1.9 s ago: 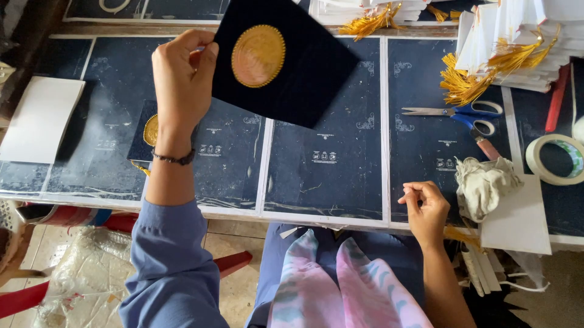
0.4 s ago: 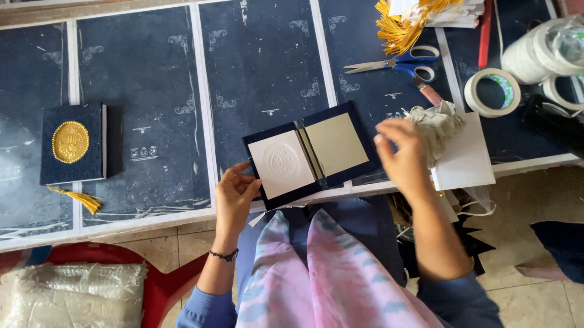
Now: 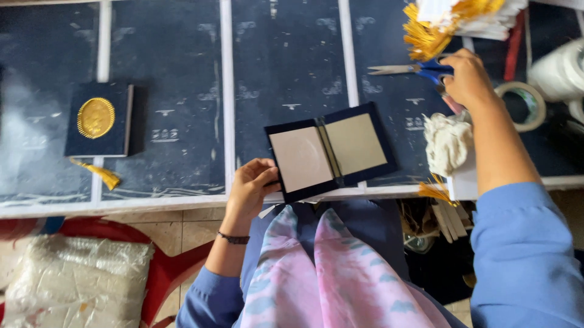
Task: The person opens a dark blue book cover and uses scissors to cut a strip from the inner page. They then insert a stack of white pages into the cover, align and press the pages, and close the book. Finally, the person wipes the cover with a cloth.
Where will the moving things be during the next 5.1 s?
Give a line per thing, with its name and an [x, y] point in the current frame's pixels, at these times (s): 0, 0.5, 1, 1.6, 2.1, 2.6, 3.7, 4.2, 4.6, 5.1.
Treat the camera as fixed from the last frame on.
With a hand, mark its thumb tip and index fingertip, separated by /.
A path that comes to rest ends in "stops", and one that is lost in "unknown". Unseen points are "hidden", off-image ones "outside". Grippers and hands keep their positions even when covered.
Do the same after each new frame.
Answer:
dark blue book cover: [328, 151] [325, 141] [327, 141] [327, 143] [327, 142] [326, 140] [328, 142] [345, 157] [349, 162] [341, 152]
blue-handled scissors: [422, 69] [443, 94] [366, 235] [355, 232] [355, 234] [349, 234] [355, 238] [355, 231] [356, 208] [387, 242]
left hand: [276, 168]/[273, 166] [285, 176]/[278, 175] [286, 178]/[276, 169] [286, 177]/[276, 167] [285, 176]/[275, 166] [284, 174]/[274, 165] [287, 178]/[277, 171] [293, 178]/[278, 159] [302, 192]/[307, 189] [317, 191]/[312, 193]
right hand: [445, 76]/[439, 59] [458, 123]/[475, 118] [396, 250]/[383, 243] [384, 245]/[382, 243] [388, 246]/[377, 239] [380, 243]/[353, 257] [386, 253]/[364, 246] [386, 247]/[361, 250] [371, 231]/[353, 230] [418, 267]/[400, 269]

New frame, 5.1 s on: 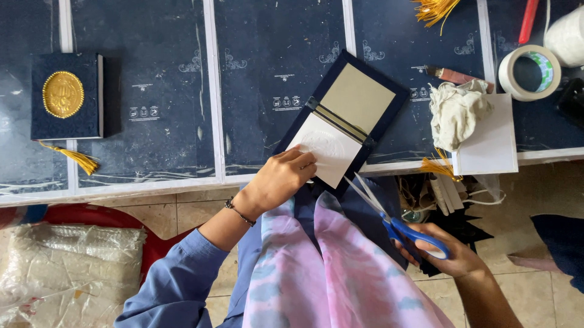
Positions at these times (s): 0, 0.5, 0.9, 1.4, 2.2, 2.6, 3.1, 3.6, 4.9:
blue-handled scissors: [391, 222] [373, 212] [361, 207] [352, 204] [342, 198] [337, 195] [329, 190] [328, 188] [437, 83]
left hand: [315, 170]/[310, 171] [314, 173]/[310, 171] [305, 176]/[288, 136] [303, 177]/[285, 131] [299, 178]/[283, 132] [298, 179]/[281, 132] [300, 179]/[281, 133] [298, 179]/[280, 131] [299, 178]/[293, 154]
right hand: [423, 246]/[403, 249] [398, 227]/[380, 231] [381, 223]/[366, 226] [366, 225]/[364, 226] [353, 221]/[356, 222] [348, 219]/[354, 219] [337, 216]/[346, 216] [335, 213]/[344, 212] [424, 118]/[423, 110]

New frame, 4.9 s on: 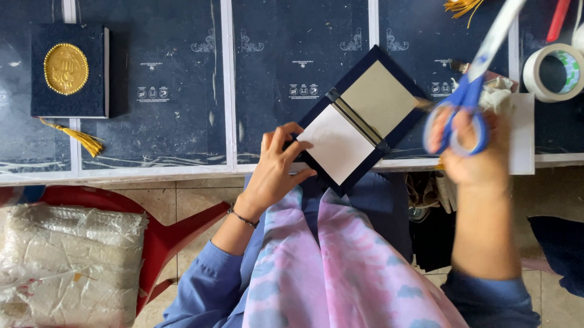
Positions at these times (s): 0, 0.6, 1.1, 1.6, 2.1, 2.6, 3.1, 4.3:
dark blue book cover: [357, 120] [350, 116] [332, 128] [335, 120] stops
blue-handled scissors: [472, 82] [451, 32] [460, 30] stops
stack of white pages with tassel: hidden hidden hidden outside outside outside hidden [390, 186]
pink utility knife: [493, 77] [493, 77] [493, 77] [493, 77] [493, 77] [493, 77] [493, 77] [409, 172]
thin white paper strip: [429, 105] [440, 70] stops
left hand: [314, 172]/[311, 147] [310, 182]/[320, 179] [266, 141]/[266, 121] outside outside outside unknown
right hand: [458, 118]/[455, 110] [482, 52]/[466, 47] [394, 133]/[399, 128] [420, 117]/[416, 129] [414, 118]/[411, 129] [412, 115]/[413, 123] [473, 84]/[469, 84] [413, 191]/[411, 165]

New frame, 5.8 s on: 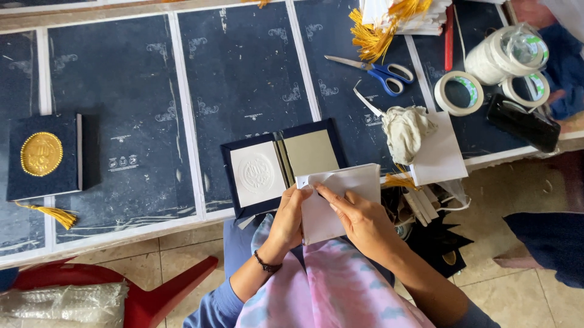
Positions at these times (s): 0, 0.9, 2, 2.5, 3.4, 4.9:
stack of white pages with tassel: [339, 202] [298, 171] [298, 159] [319, 177] [344, 150] [337, 198]
pink utility knife: [324, 192] [403, 179] [462, 221] [411, 166] [336, 210] [330, 190]
white tape backing strip: hidden [375, 165] [458, 234] hidden hidden hidden
left hand: [311, 185]/[317, 195] [273, 155]/[284, 153] [248, 148]/[258, 143] [281, 154]/[293, 153] [335, 181]/[332, 165] [312, 176]/[322, 178]
right hand: [336, 205]/[317, 188] [407, 200]/[381, 178] [452, 218]/[456, 221] [386, 186]/[385, 144] [326, 193]/[332, 189] [340, 197]/[317, 180]

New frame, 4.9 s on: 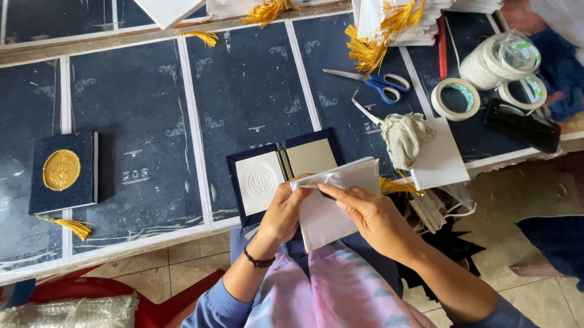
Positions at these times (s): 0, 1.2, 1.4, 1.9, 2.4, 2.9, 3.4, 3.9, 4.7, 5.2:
stack of white pages with tassel: [338, 202] [306, 184] [292, 177] [251, 147] [311, 169] [350, 236] [351, 196] [328, 182] [302, 164] [300, 162]
pink utility knife: [330, 194] hidden hidden hidden [318, 171] stops
white tape backing strip: [306, 185] [505, 184] [480, 222] [460, 216] hidden hidden hidden hidden hidden hidden
left hand: [313, 182]/[322, 183] [270, 175]/[283, 173] [246, 174]/[264, 163] [196, 149]/[223, 139] [277, 160]/[292, 163] [330, 242]/[326, 208] [248, 202]/[239, 167] [266, 222]/[247, 182] [247, 193]/[244, 183] [247, 194]/[244, 184]
right hand: [340, 200]/[317, 185] [508, 204]/[497, 186] [518, 232]/[509, 231] [468, 220]/[472, 225] [385, 150]/[374, 124] [360, 237]/[380, 235] [370, 193]/[379, 195] [341, 179]/[342, 165] [309, 160]/[312, 143] [309, 156]/[312, 142]

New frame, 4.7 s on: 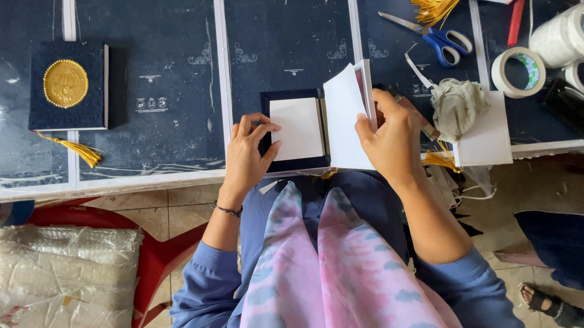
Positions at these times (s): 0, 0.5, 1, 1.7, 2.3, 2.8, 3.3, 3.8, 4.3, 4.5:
stack of white pages with tassel: [351, 118] [350, 116] [361, 115] [392, 129] [393, 136] [391, 137] [387, 137] [390, 137] [395, 138] [394, 139]
left hand: [279, 144]/[277, 132] [278, 144]/[277, 132] [281, 146]/[279, 138] [345, 180]/[335, 175] [348, 179]/[343, 178] [343, 173]/[340, 174] [340, 170]/[336, 171] [345, 171]/[341, 171] [333, 173]/[334, 171] [334, 172]/[331, 172]
right hand: [361, 114]/[369, 96] [362, 110]/[369, 94] [378, 112]/[380, 95] [414, 130]/[420, 116] [413, 138]/[418, 126] [410, 139]/[415, 129] [406, 137]/[413, 129] [410, 137]/[417, 128] [414, 141]/[425, 127] [412, 142]/[423, 129]

